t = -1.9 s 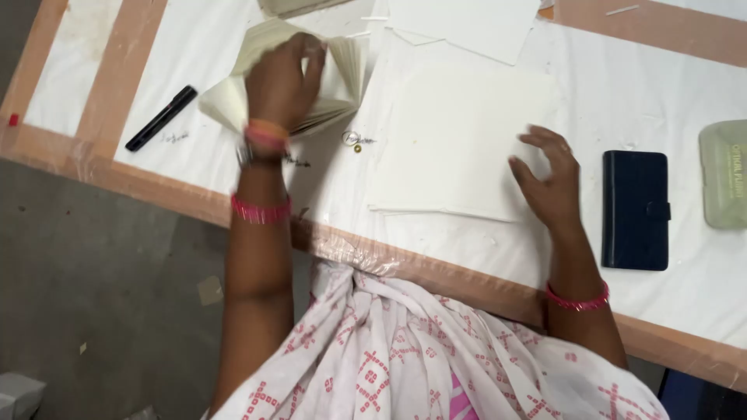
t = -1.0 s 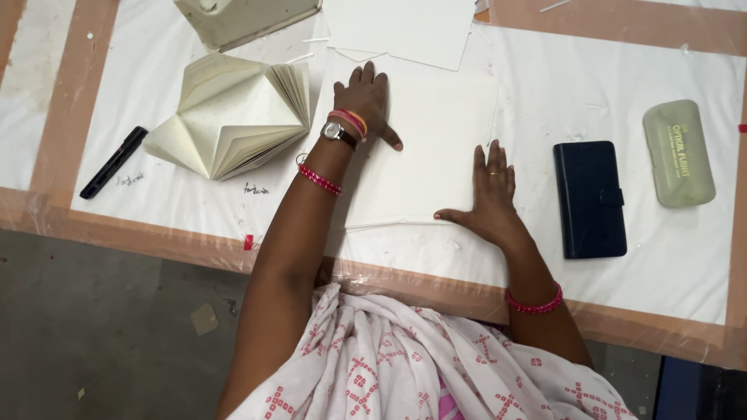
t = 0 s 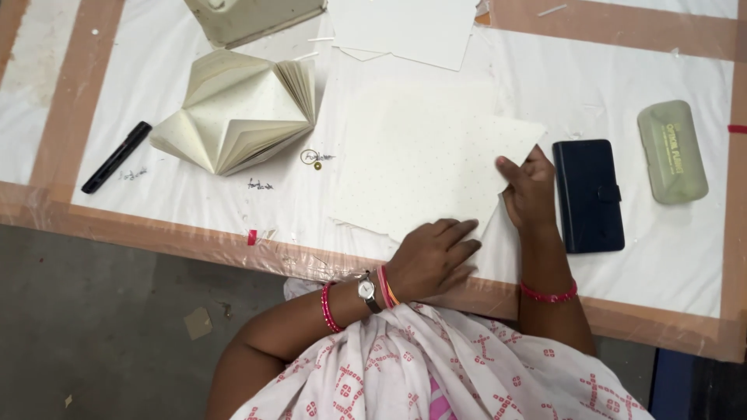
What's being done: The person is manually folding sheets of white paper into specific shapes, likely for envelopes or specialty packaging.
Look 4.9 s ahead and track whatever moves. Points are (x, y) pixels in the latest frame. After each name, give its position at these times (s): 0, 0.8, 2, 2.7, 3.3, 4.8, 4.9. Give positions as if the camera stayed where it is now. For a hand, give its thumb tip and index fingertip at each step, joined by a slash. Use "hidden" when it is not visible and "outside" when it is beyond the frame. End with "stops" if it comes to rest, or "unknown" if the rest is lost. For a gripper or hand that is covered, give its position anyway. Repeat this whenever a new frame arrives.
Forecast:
white dotted paper envelope sheet: (441, 181) (437, 191) (431, 209) (441, 205) (438, 211) (430, 155) (431, 156)
left hand: (472, 267)/(477, 243) (421, 118)/(432, 110) (430, 152)/(437, 134) (438, 170)/(425, 127) (442, 173)/(431, 132) (398, 127)/(385, 101) (399, 125)/(385, 104)
right hand: (510, 158)/(500, 139) (467, 154)/(475, 131) (462, 163)/(459, 151) (461, 176)/(465, 155) (463, 185)/(471, 145) (458, 125)/(467, 99) (465, 139)/(476, 105)

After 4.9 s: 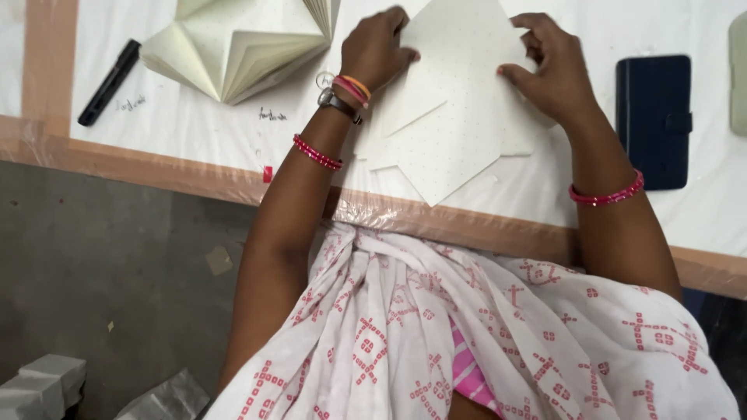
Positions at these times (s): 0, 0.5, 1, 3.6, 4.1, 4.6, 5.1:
white dotted paper envelope sheet: (455, 96) (461, 115) (443, 102) (458, 166) (458, 166) (458, 166) (455, 121)
left hand: (419, 59)/(403, 33) (448, 43)/outside (578, 416)/(609, 389) (239, 373)/(278, 310) (373, 305)/(391, 273) (441, 284)/(452, 245) (398, 128)/(392, 61)
right hand: (498, 72)/(514, 27) (515, 82)/(517, 53) (493, 74)/(493, 48) outside/(709, 394) (539, 354)/(517, 328) (527, 208)/(512, 190) (489, 123)/(512, 85)

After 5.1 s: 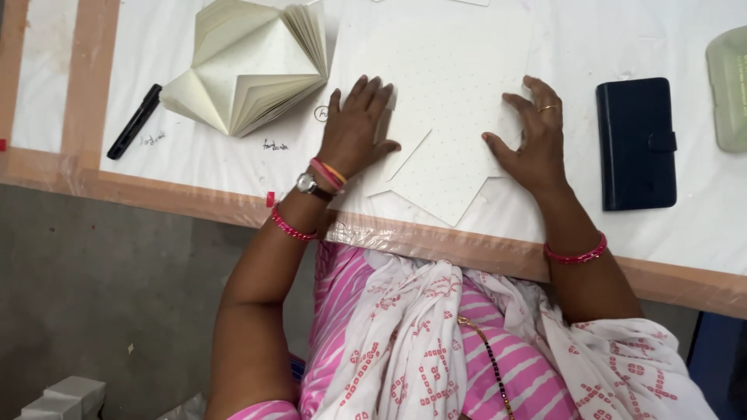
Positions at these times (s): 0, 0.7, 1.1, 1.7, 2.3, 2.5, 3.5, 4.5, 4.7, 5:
white dotted paper envelope sheet: (444, 138) (436, 134) (446, 133) (446, 131) (442, 128) (460, 117) (462, 101) (466, 116) (454, 122) (452, 121)
left hand: (396, 147)/(387, 84) (417, 161)/(389, 98) (399, 153)/(381, 105) (404, 159)/(376, 108) (411, 160)/(376, 115) (416, 149)/(382, 106) (404, 121)/(392, 86) (428, 86)/(429, 10) (422, 81)/(421, 58) (421, 78)/(423, 64)
right hand: (485, 138)/(504, 102) (499, 126)/(542, 81) (505, 122)/(527, 100) (496, 124)/(521, 102) (489, 124)/(514, 97) (503, 114)/(529, 90) (500, 116)/(532, 92) (497, 75)/(507, 34) (466, 77)/(469, 50) (472, 82)/(476, 49)

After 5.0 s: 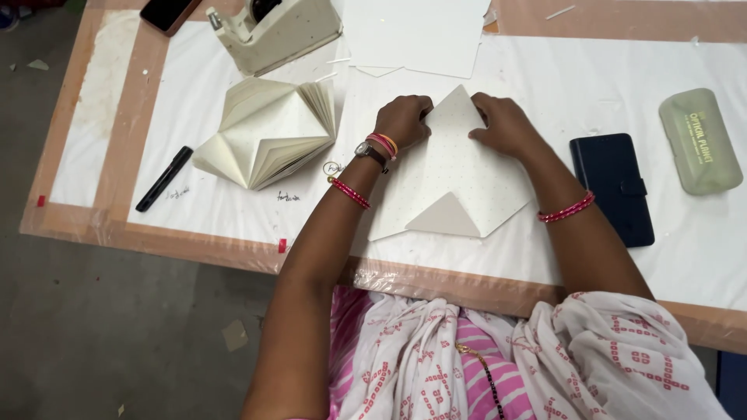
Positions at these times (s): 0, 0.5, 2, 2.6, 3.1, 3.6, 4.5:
white dotted paper envelope sheet: (453, 173) (448, 186) (449, 187) (456, 189) (453, 185) (454, 190) (440, 169)
left hand: (425, 132)/(427, 120) (432, 141)/(430, 138) (447, 160)/(446, 136) (454, 160)/(442, 128) (447, 169)/(430, 123) (439, 165)/(442, 135) (406, 148)/(394, 100)
right hand: (471, 137)/(474, 108) (473, 145)/(466, 133) (453, 170)/(455, 134) (467, 171)/(489, 134) (474, 186)/(495, 152) (479, 265)/(510, 217) (479, 155)/(486, 119)

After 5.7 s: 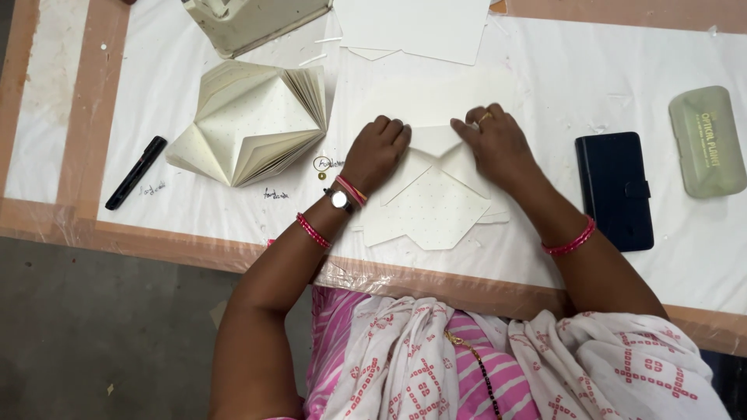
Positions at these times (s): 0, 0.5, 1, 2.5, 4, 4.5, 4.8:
white dotted paper envelope sheet: (430, 187) (433, 191) (433, 195) (434, 191) (436, 122) (441, 156) (443, 159)
left hand: (402, 145)/(407, 131) (422, 167)/(432, 131) (431, 183)/(437, 136) (439, 171)/(420, 127) (396, 139)/(383, 130) (405, 170)/(384, 109) (408, 178)/(389, 104)
right hand: (474, 141)/(455, 126) (466, 150)/(448, 128) (436, 175)/(441, 131) (414, 167)/(445, 124) (547, 158)/(508, 130) (473, 150)/(486, 108) (459, 129)/(474, 99)

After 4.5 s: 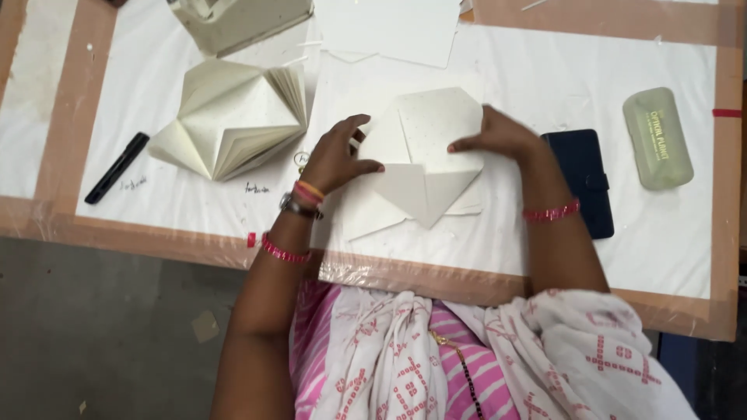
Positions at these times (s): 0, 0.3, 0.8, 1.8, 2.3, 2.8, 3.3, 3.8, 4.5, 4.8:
white dotted paper envelope sheet: (418, 157) (420, 160) (420, 164) (413, 167) (412, 160) (418, 152) (419, 172) (404, 155) (408, 162) (414, 177)
left hand: (383, 169)/(363, 111) (387, 178)/(368, 107) (408, 197)/(403, 135) (405, 178)/(401, 97) (407, 123)/(404, 105) (421, 121)/(432, 91) (404, 153)/(422, 122) (385, 167)/(379, 88) (373, 139)/(370, 132) (383, 139)/(392, 137)
right hand: (448, 152)/(459, 114) (434, 132)/(449, 105) (433, 153)/(453, 89) (404, 201)/(420, 154) (403, 207)/(399, 166) (409, 201)/(401, 165) (408, 207)/(442, 134) (427, 160)/(446, 110) (443, 142)/(447, 131) (447, 142)/(442, 140)

